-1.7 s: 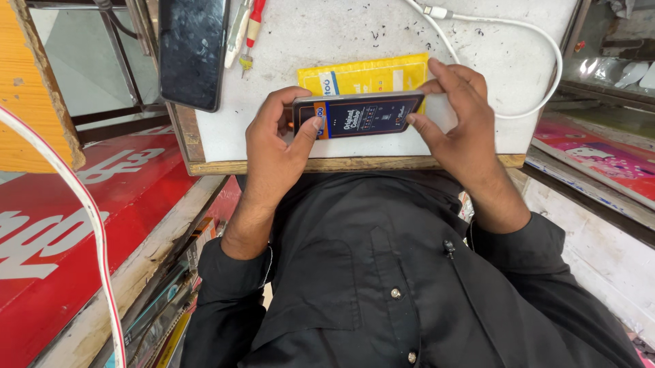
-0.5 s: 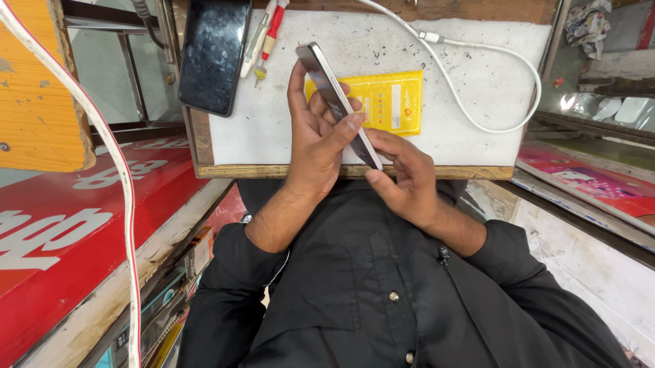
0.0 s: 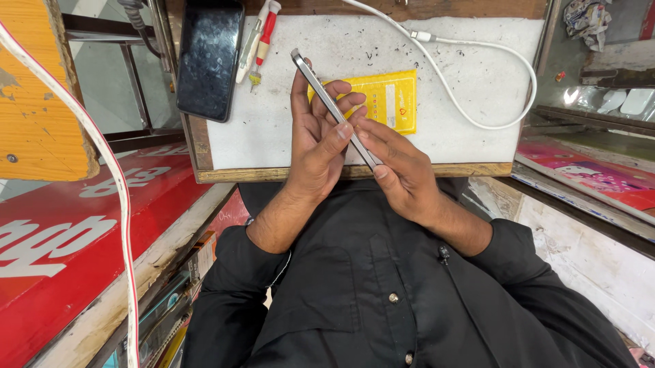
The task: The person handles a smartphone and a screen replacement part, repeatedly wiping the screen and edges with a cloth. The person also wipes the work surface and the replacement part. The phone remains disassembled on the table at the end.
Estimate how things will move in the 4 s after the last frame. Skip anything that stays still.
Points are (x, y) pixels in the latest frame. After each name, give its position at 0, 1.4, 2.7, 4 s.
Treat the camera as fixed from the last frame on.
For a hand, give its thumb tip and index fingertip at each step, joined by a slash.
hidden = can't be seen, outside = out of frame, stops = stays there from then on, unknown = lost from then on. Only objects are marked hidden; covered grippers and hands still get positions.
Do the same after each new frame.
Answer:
opened smartphone body: (339, 112) (362, 109) (343, 122) (352, 125)
replacement screen with yellow back: (335, 114) (329, 123) (342, 119) (373, 96)
left hand: (348, 129)/(309, 68) (294, 110)/(313, 93) (318, 102)/(336, 107) (348, 122)/(338, 137)
right hand: (375, 165)/(361, 133) (390, 141)/(388, 133) (378, 138)/(357, 125) (396, 90)/(371, 97)

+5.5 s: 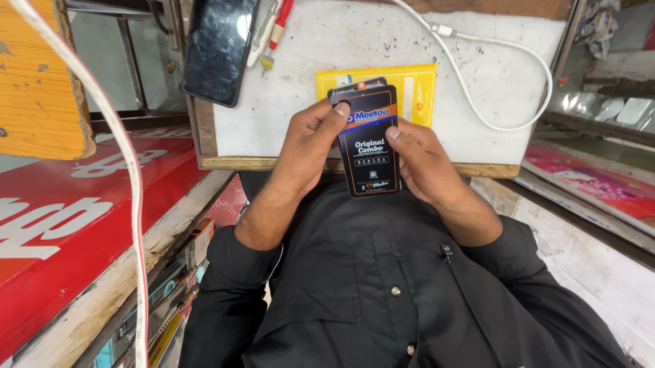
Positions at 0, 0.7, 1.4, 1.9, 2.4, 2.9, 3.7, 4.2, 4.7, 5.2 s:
opened smartphone body: (362, 88) (350, 101) (370, 111) (341, 114) (356, 107) (352, 109) (277, 122) (293, 127) (346, 103) (342, 107)
replacement screen with yellow back: (367, 140) (335, 127) (342, 95) (333, 93) (428, 87) (468, 114) (382, 102) (394, 111) (457, 104) (458, 109)
yellow padded packet: (389, 90) (389, 90) (389, 90) (389, 90) (389, 90) (389, 90) (378, 106) (392, 110) (464, 104) (465, 107)
left hand: (341, 108)/(359, 103) (286, 92)/(310, 74) (287, 86)/(308, 70) (290, 112)/(303, 100) (314, 131)/(303, 101) (332, 137)/(351, 86) (264, 158)/(265, 113) (283, 160)/(281, 121) (324, 132)/(337, 93) (247, 11)/outside
right hand: (391, 129)/(364, 126) (395, 149)/(399, 140) (399, 110)/(398, 101) (361, 139)/(355, 72) (404, 136)/(450, 54) (417, 143)/(464, 72) (424, 118)/(444, 69) (404, 136)/(384, 87) (457, 137)/(457, 80) (373, 170)/(365, 143)

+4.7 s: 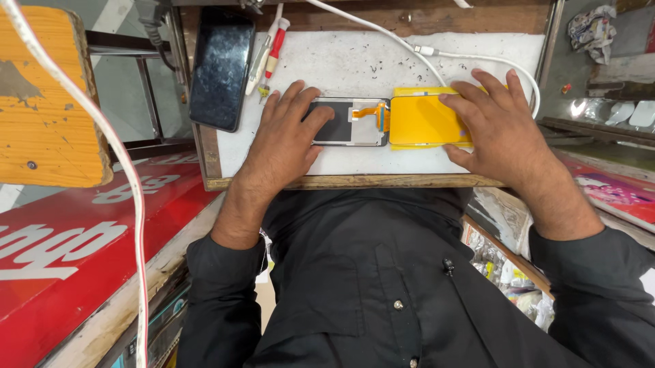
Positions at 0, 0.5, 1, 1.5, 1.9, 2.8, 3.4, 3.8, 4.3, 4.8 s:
small metal blade: hidden hidden hidden (294, 120) hidden hidden hidden hidden (292, 103) hidden
left hand: (321, 149)/(331, 112) (244, 44)/(228, 27) outside/(183, 13) (296, 121)/(287, 118) (342, 116)/(341, 110) (366, 107)/(361, 106) (383, 109)/(376, 106) (364, 105)/(358, 106) (289, 106)/(284, 111) (331, 109)/(324, 111)
right hand: (451, 150)/(445, 96) (369, 184)/(360, 158) (349, 185)/(337, 170) (351, 180)/(346, 144) (347, 177)/(349, 144) (350, 181)/(351, 145) (350, 181)/(353, 144) (350, 179)/(352, 144) (347, 178)/(345, 141) (345, 179)/(345, 142)

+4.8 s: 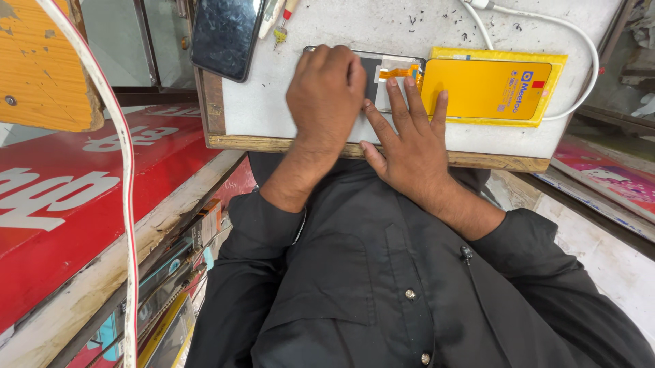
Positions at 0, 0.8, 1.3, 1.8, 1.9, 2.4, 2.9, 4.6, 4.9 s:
crumpled patterned cloth: hidden hidden hidden hidden hidden hidden hidden outside (376, 117)
left hand: (357, 61)/(349, 63) (344, 150)/(340, 141) (303, 112)/(308, 104) (303, 99)/(305, 90) (303, 99)/(307, 89) (329, 103)/(347, 95) (372, 108)/(383, 99) (341, 17)/outside (344, 137)/(363, 105)
right hand: (363, 144)/(368, 103) (369, 165)/(372, 140) (414, 129)/(415, 128) (413, 119)/(417, 48) (412, 117)/(419, 49) (412, 113)/(420, 53) (411, 116)/(420, 54) outside (387, 176)/(397, 135)

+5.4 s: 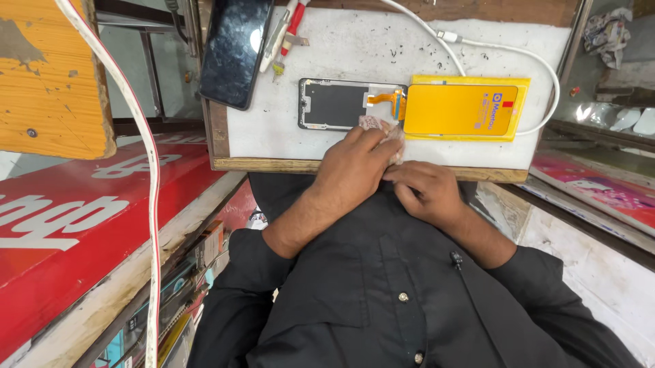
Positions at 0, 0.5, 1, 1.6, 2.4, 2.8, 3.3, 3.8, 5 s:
crumpled patterned cloth: (382, 138) (348, 126) (372, 151) (393, 163) hidden hidden (397, 160) (392, 92) (389, 140)
left hand: (373, 158)/(387, 137) (351, 154)/(359, 134) (375, 157)/(373, 144) (406, 174)/(401, 153) (326, 79)/(325, 74) (331, 82)/(339, 72) (395, 186)/(394, 155) (386, 103)/(394, 85) (374, 147)/(392, 128)
right hand: (398, 179)/(388, 173) (408, 182)/(397, 183) (416, 181)/(405, 183) (420, 183)/(428, 156) (373, 154)/(367, 138) (372, 159)/(365, 143) (381, 172)/(389, 126) (376, 164)/(372, 141) (441, 150)/(438, 143)

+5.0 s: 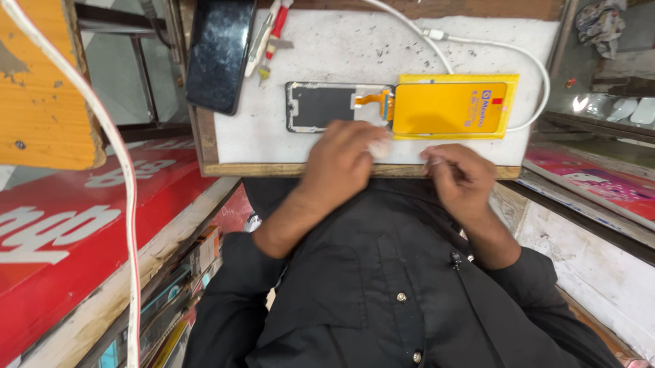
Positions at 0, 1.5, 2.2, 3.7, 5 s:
replacement screen with yellow back: (449, 108) (347, 99) (278, 94) (279, 92) (266, 98)
yellow padded packet: (456, 106) (456, 106) (456, 106) (456, 106) (467, 127)
crumpled patterned cloth: (378, 146) (327, 140) (284, 175) (401, 130) (452, 122)
left hand: (364, 154)/(380, 135) (341, 128)/(331, 118) (285, 147)/(280, 140) (309, 133)/(333, 78) (362, 163)/(366, 117)
right hand: (430, 155)/(426, 148) (401, 108)/(378, 18) (427, 110)/(421, 83) (410, 146)/(403, 114) (469, 121)/(459, 110)

